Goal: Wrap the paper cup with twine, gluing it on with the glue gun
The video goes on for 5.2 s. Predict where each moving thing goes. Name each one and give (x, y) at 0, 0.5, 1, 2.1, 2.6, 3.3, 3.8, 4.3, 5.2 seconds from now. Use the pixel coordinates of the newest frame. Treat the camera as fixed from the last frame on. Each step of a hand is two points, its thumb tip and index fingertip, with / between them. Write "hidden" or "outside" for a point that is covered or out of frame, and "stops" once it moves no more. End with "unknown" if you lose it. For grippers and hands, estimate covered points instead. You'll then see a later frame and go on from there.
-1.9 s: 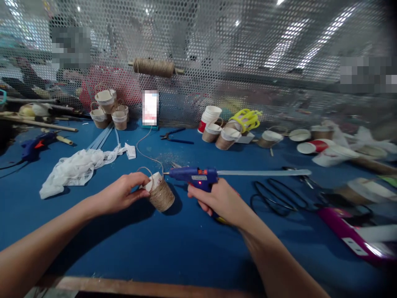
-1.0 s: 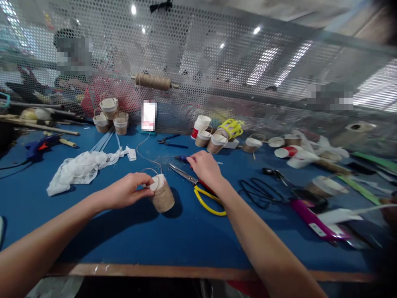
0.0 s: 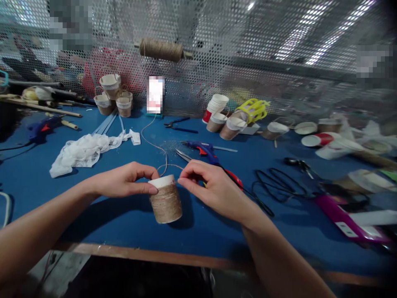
twine-wrapped paper cup: (166, 200) (165, 209) (162, 197) (163, 172) (167, 166) (165, 168) (168, 171) (170, 178) (179, 209)
strand of jute twine: (173, 166) (166, 171) (168, 170) (174, 156) (177, 167) (173, 171) (176, 171) (171, 185) (159, 163)
left hand: (157, 190)/(156, 193) (159, 195)/(154, 199) (158, 181)/(165, 168) (175, 175)/(167, 164) (179, 176)/(168, 163) (174, 173)/(166, 164) (172, 177)/(162, 145) (172, 188)/(167, 191) (175, 194)/(169, 196)
right hand: (179, 179)/(182, 184) (176, 186)/(168, 179) (177, 186)/(178, 188) (181, 171)/(179, 166) (179, 173)/(179, 175) (176, 176)/(175, 177) (179, 176)/(180, 177) (176, 186)/(176, 189) (187, 158)/(180, 152)

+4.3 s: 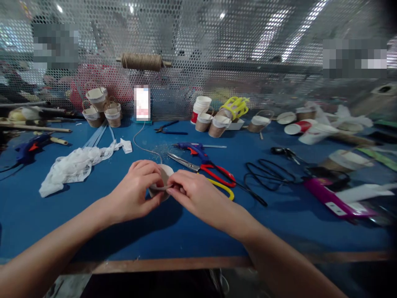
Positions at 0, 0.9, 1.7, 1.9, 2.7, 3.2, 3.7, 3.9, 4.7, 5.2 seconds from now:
twine-wrapped paper cup: (161, 181) (171, 211) (165, 185) (163, 175) stops
blue hot glue gun: (195, 150) (195, 150) (206, 143) (200, 164) (197, 176) (196, 178) (199, 176) stops
strand of jute twine: (164, 189) (149, 169) (144, 162) (142, 159) stops
left hand: (164, 191)/(160, 195) (166, 196)/(161, 200) (159, 182)/(155, 185) (157, 174)/(154, 179) (156, 174)/(153, 180) (156, 175)/(153, 179) (154, 175)/(152, 179) stops
right hand: (168, 189)/(168, 192) (177, 160)/(170, 155) (196, 155)/(198, 156) (190, 173)/(192, 179) (188, 182)/(192, 188) (188, 182)/(193, 188) (192, 186)/(190, 188) (191, 183)/(202, 195) stops

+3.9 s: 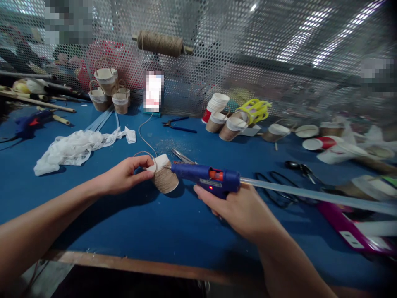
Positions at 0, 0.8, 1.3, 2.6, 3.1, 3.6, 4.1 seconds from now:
right hand: (196, 186)/(207, 201) (195, 184)/(207, 199) (196, 184)/(207, 201) (197, 181)/(207, 192) stops

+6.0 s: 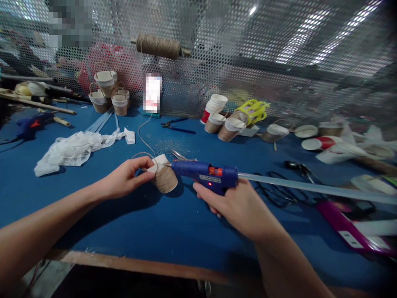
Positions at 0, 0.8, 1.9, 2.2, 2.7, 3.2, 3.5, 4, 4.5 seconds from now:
twine-wrapped paper cup: (164, 175) (163, 174) (163, 175) (161, 172) (156, 180) (150, 218) (149, 205) (149, 210) (150, 216)
blue hot glue gun: (207, 175) (205, 169) (202, 164) (210, 149) (199, 149) (204, 156) stops
strand of jute twine: (145, 153) (144, 152) (145, 152) (144, 149) (147, 152) (155, 180) (162, 168) (164, 176) (164, 178)
left hand: (155, 172)/(154, 176) (154, 172)/(152, 175) (153, 171)/(150, 175) (151, 169)/(150, 171) (148, 175)/(146, 178) (148, 204)/(142, 203) (146, 193)/(141, 191) (144, 194)/(142, 192) (144, 200)/(141, 197)
right hand: (194, 185)/(204, 196) (193, 179)/(205, 194) (193, 173)/(198, 184) (203, 158)/(208, 157) (199, 147)/(199, 148) (153, 165)/(154, 176) (166, 188)/(174, 193) (171, 192)/(173, 193) (174, 196)/(174, 189)

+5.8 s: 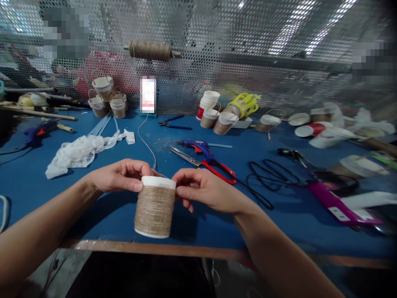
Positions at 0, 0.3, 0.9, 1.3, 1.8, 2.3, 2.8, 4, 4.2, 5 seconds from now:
twine-wrapped paper cup: (155, 208) (160, 198) (160, 175) (161, 177) (159, 176) (165, 178) (163, 180) (159, 174) (160, 174) (156, 169)
blue hot glue gun: (200, 148) (200, 148) (200, 148) (200, 148) (200, 148) (200, 148) (200, 148) (199, 147) (199, 146) (188, 141)
strand of jute twine: (163, 174) (161, 167) (173, 169) (174, 172) (175, 172) (174, 177) (164, 181) (147, 147) (147, 147) (144, 146)
left hand: (146, 187)/(145, 189) (151, 179)/(160, 164) (172, 181)/(169, 168) (170, 180)/(172, 176) (170, 180)/(170, 173) (165, 178)/(167, 159) (159, 183)/(160, 186) (150, 167)/(147, 172) (151, 168)/(148, 173) (148, 163)/(147, 169)
right hand: (173, 188)/(172, 189) (177, 184)/(177, 184) (174, 172)/(173, 170) (174, 173)/(172, 170) (175, 174)/(172, 168) (175, 179)/(174, 183) (170, 184)/(171, 191) (199, 153)/(202, 150) (202, 149)/(204, 147) (177, 146)/(177, 153)

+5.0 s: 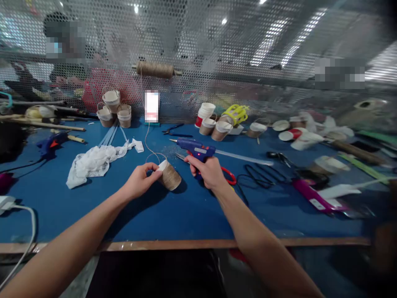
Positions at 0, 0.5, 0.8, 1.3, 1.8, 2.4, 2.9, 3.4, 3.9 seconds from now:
blue hot glue gun: (196, 150) (200, 152) (200, 165) (195, 170) (192, 173) (193, 172) (194, 175) stops
left hand: (162, 170)/(160, 175) (162, 169)/(159, 174) (160, 168)/(157, 173) (161, 170)/(158, 174) (158, 173)/(166, 160) (159, 173)/(161, 158) (161, 175)/(163, 159) stops
right hand: (187, 155)/(187, 160) (191, 158)/(192, 162) (191, 173)/(199, 185) (186, 179)/(199, 192) (186, 182)/(197, 193) (187, 181)/(199, 193) (189, 184)/(201, 195) (189, 185)/(199, 194) (191, 183)/(198, 191)

